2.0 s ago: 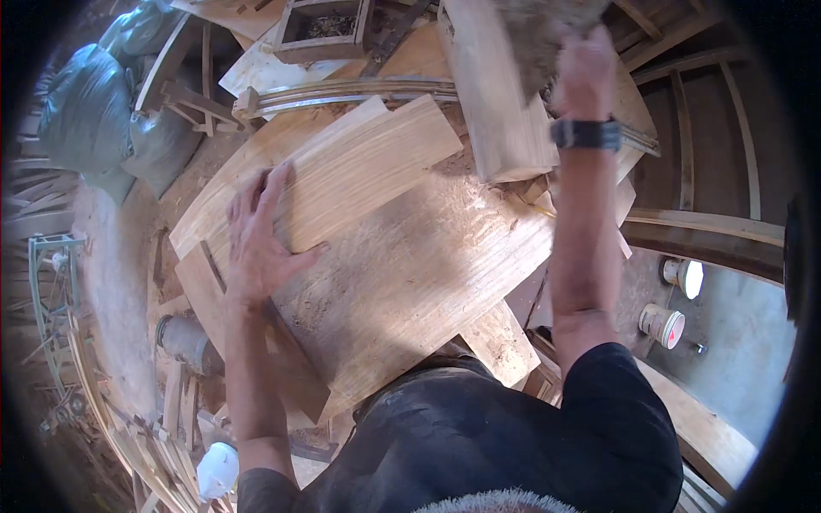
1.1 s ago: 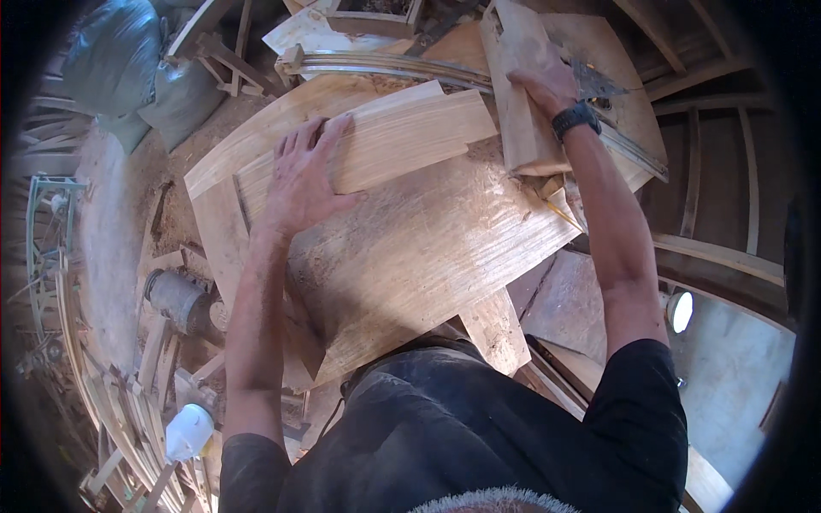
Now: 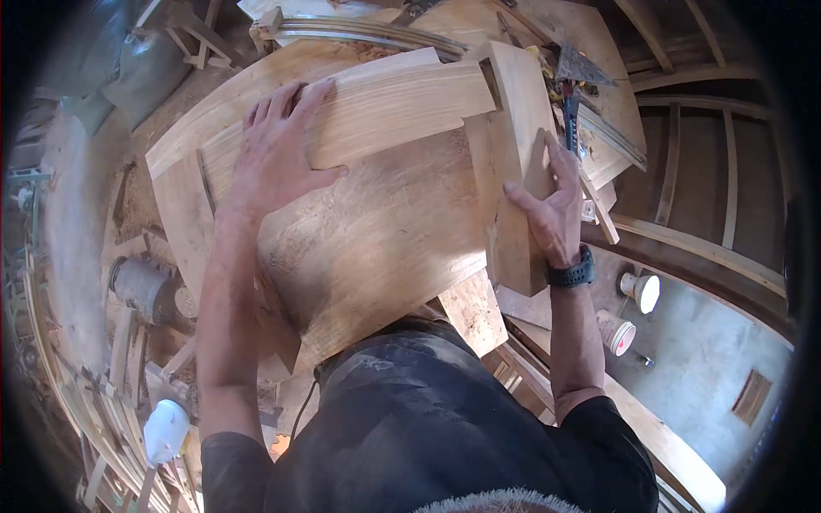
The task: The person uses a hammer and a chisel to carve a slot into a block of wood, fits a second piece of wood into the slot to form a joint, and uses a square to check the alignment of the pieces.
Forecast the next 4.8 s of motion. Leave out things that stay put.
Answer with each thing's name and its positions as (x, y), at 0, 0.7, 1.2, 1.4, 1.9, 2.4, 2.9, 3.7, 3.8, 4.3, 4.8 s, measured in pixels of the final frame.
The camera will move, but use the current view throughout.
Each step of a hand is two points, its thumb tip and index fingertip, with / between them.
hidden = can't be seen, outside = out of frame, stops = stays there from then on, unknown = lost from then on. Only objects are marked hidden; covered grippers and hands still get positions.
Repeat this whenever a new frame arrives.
light wooden plank with tenon ends: (353, 118) (348, 124) (352, 130) (353, 129) (341, 136) (344, 136) (345, 136) (351, 132) stops
pale mortised wooden block: (516, 167) (509, 168) (511, 175) (511, 173) (513, 175) (511, 172) (508, 170) (505, 167) (509, 165) (498, 166) (499, 168)
darker knotty mortised wooden block: (218, 263) (217, 264) (217, 264) (217, 264) (224, 274) (222, 273) (217, 272) (203, 244) stops
left hand: (333, 164)/(328, 79) (332, 166)/(333, 80) (329, 169)/(340, 88) (332, 168)/(340, 86) (161, 163)/(140, 143) (167, 197)/(164, 163) (164, 188)/(162, 158) (352, 160)/(353, 76) (353, 160)/(354, 75) (352, 160)/(355, 72) (360, 156)/(357, 73)
right hand: (511, 185)/(548, 131) (501, 191)/(539, 134) (499, 201)/(533, 143) (492, 202)/(531, 143) (524, 66)/(510, 66) (519, 77)/(499, 82) (512, 86)/(509, 70) (495, 167)/(529, 106) (502, 167)/(530, 102) (486, 158)/(529, 105) (482, 158)/(529, 109)

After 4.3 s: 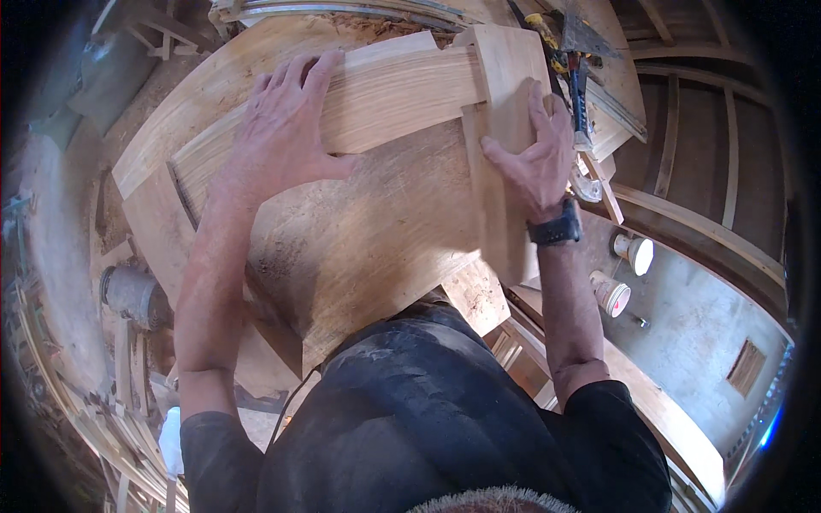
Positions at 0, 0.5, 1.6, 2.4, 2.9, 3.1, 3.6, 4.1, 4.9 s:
light wooden plank with tenon ends: (333, 113) (336, 112) (331, 121) (329, 123) (331, 123) (329, 119) (329, 130) (329, 122) (309, 123)
pale mortised wooden block: (507, 151) (506, 154) (504, 162) (505, 161) (509, 163) (511, 156) (492, 169) (497, 161) (494, 151)
darker knotty mortised wooden block: (186, 276) (186, 276) (186, 276) (186, 276) (186, 276) (186, 276) (186, 276) (186, 276) (196, 291)
left hand: (340, 150)/(336, 48) (348, 145)/(338, 50) (373, 69)/(328, 59) (375, 74)/(332, 55) (367, 70)/(322, 66) (366, 67)/(319, 72) (359, 73)/(314, 81) (356, 64)/(314, 74) (89, 211)/(114, 165)
right hand: (490, 138)/(537, 80) (485, 138)/(537, 85) (486, 140)/(530, 84) (485, 139)/(524, 78) (520, 47)/(501, 41) (519, 44)/(501, 35) (507, 57)/(488, 48) (480, 30)/(477, 36) outside

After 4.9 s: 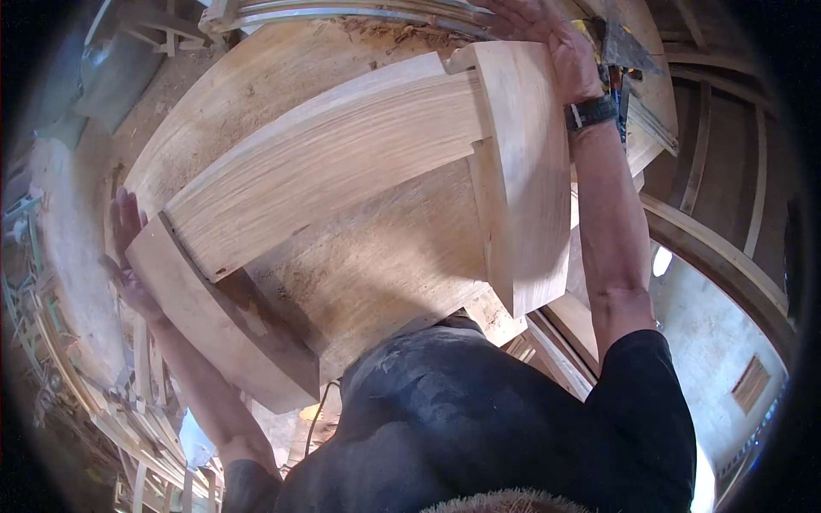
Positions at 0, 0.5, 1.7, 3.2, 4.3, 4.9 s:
light wooden plank with tenon ends: (321, 160) (318, 170) (291, 173) (292, 165) (291, 172) (297, 171)
pale mortised wooden block: (523, 173) (515, 179) (517, 198) stops
darker knotty mortised wooden block: (216, 321) hidden (226, 315) (232, 319) stops
right hand: (573, 1)/outside (540, 3)/outside (318, 202)/(234, 141) (327, 179)/(228, 150) (297, 208)/(204, 166) (293, 197)/(200, 182)

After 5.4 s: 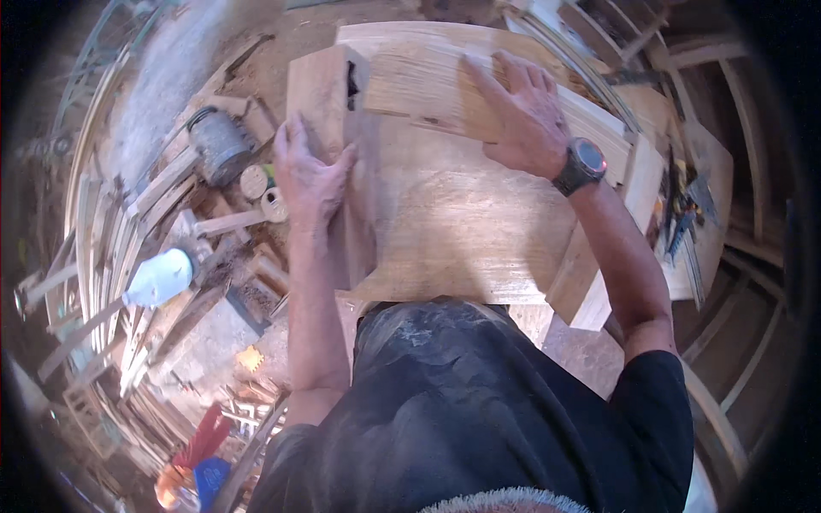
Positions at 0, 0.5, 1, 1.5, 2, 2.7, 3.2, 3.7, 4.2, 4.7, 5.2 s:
light wooden plank with tenon ends: (500, 105) (619, 109) (736, 188) (739, 209) (719, 211) (658, 134) (674, 199) (668, 179) (661, 157) stops
pale mortised wooden block: (609, 237) (617, 243) (624, 243) (623, 252) (611, 254) (528, 230) (526, 240) (531, 237) (532, 239) (536, 238) (531, 253)
darker knotty mortised wooden block: (331, 167) (372, 136) (367, 149) stops
left hand: (353, 148)/(291, 112) (425, 119)/(390, 72) (639, 249)/(621, 203) (658, 201)/(643, 139) (633, 126)/(638, 144) (534, 89)/(533, 99) (548, 99)/(533, 110) (537, 88)/(527, 102) (538, 93)/(533, 108) (538, 94)/(537, 109) (603, 110)/(603, 94)
right hand: (490, 129)/(462, 53) (611, 165)/(650, 86) (749, 199)/(766, 183) (717, 214)/(746, 207) (729, 250)/(755, 263) (752, 170)/(728, 75) unknown

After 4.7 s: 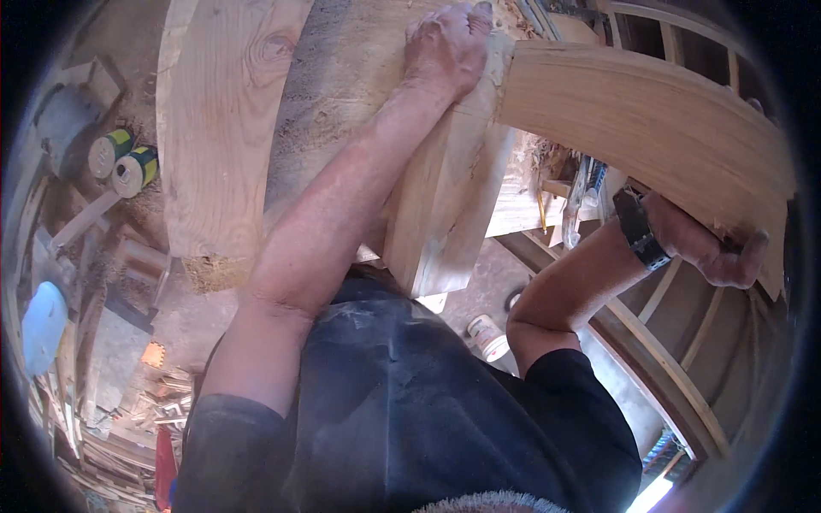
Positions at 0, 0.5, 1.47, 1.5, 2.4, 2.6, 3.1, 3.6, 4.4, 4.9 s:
light wooden plank with tenon ends: (654, 128) (639, 115) outside outside (554, 51) (587, 60) (617, 56) (617, 39) (607, 43) (514, 15)
pale mortised wooden block: (449, 173) (445, 193) (395, 160) (389, 156) (440, 173) (441, 164) (441, 159) (441, 156) (441, 151) (488, 191)
left hand: (482, 12)/(469, 28) (579, 52)/(576, 33) (441, 13)/(442, 1) (430, 15)/outside (516, 17)/(482, 26) outside (455, 88)/(429, 56) (435, 70)/(425, 48) (468, 135)/(429, 78) (521, 176)/(482, 113)
right hand: (751, 244)/(764, 225) (751, 235)/(775, 212) (485, 69)/(505, 42) (485, 66)/(505, 39) (515, 124)/(540, 117) (516, 125)/(516, 99) (485, 106)/(493, 77) (531, 69)/(505, 38) (496, 11)/(487, 21) (560, 54)/(572, 28)

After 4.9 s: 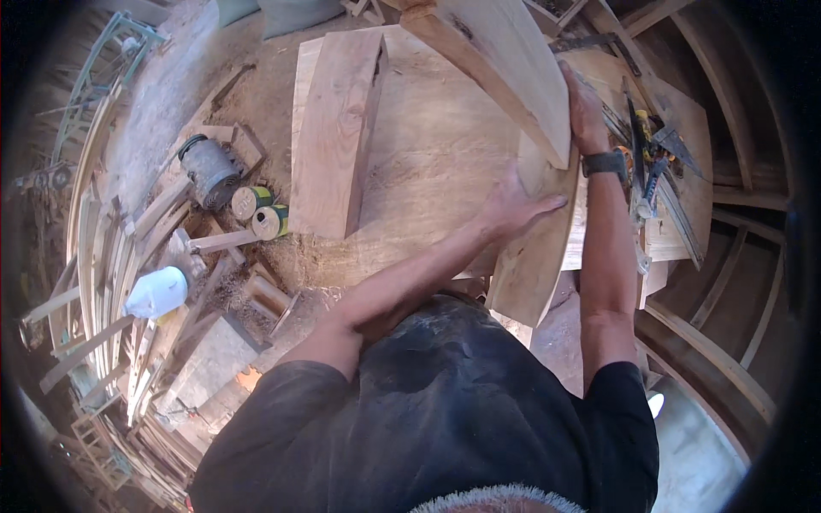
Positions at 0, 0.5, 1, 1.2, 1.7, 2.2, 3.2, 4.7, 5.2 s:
light wooden plank with tenon ends: (507, 64) (480, 59) (440, 57) (452, 59) (436, 73) (424, 92) (426, 104) (438, 107) (437, 108)
pale mortised wooden block: (539, 218) (541, 215) (535, 213) (538, 215) (539, 205) (536, 201) (536, 211) (567, 206) (569, 207)
darker knotty mortised wooden block: (336, 131) (336, 131) (338, 139) (332, 141) (290, 155) (280, 155) (300, 152) (314, 181) (311, 175)
left hand: (557, 194)/(519, 152) (472, 156)/(450, 116) (364, 130)/(309, 86) (352, 138)/(299, 97) (304, 150)/(249, 121) (291, 149)/(248, 113) (314, 158)/(270, 112) (280, 103)/(293, 90) (289, 97)/(302, 78)
right hand: (562, 81)/(557, 54) (563, 70)/(560, 70) (541, 72)/(537, 57) (546, 74)/(539, 58) (525, 61)/(537, 79) (510, 70)/(529, 89) (510, 75)/(527, 92) (584, 114)/(575, 107) (583, 118)/(579, 108)

